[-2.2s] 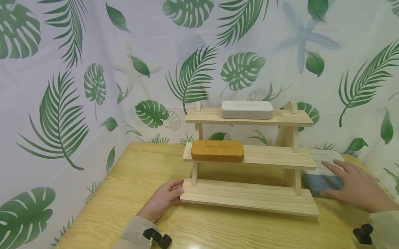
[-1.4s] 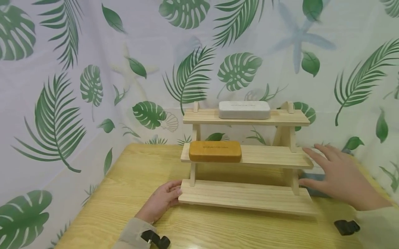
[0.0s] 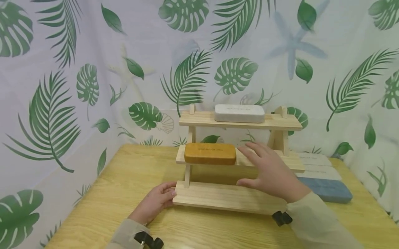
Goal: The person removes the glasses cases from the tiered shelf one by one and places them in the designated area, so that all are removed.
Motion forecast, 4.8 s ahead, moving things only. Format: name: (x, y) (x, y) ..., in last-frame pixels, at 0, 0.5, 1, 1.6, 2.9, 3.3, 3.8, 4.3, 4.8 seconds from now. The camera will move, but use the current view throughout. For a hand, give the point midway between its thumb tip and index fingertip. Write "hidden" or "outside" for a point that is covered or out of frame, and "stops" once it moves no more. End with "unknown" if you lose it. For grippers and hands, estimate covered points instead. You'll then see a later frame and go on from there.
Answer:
orange glasses case: (210, 154) (210, 154) (210, 154) (208, 154) (211, 161) (216, 164) (224, 168) (238, 173) (257, 180)
right hand: (240, 161) (227, 159) (214, 157) (207, 154) (209, 159) (213, 162) (221, 166) (233, 170) (251, 177)

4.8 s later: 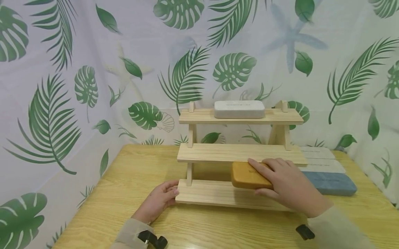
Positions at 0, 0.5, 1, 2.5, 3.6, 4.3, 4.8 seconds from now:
orange glasses case: (259, 176) (283, 182) (316, 187) (331, 199) (325, 200) stops
right hand: (253, 173) (274, 178) (303, 182) (317, 195) (314, 188) (295, 164) (276, 148)

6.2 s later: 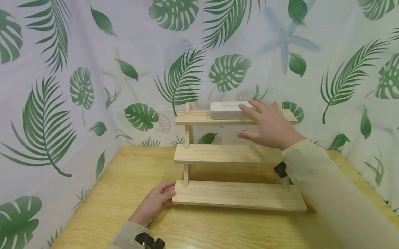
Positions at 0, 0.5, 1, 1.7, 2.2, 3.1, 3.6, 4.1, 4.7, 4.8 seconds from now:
white glasses case: (235, 111) (235, 111) (235, 111) (235, 112) (236, 114) (240, 119) (244, 123) (257, 133) (285, 152) (291, 156)
right hand: (241, 121) (233, 114) (232, 108) (230, 114) (232, 117) (236, 121) (241, 125) (252, 134) (277, 152) (284, 155)

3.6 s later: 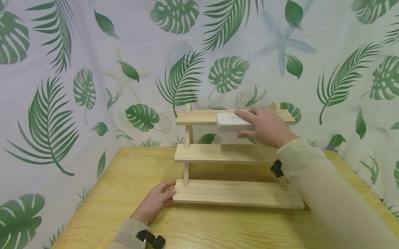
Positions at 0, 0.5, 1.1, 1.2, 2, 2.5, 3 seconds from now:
white glasses case: (243, 123) (255, 133) (282, 151) (288, 155) (324, 195) (336, 213) (335, 219)
right hand: (240, 125) (251, 134) (275, 151) (281, 154) (310, 190) (319, 206) (320, 213)

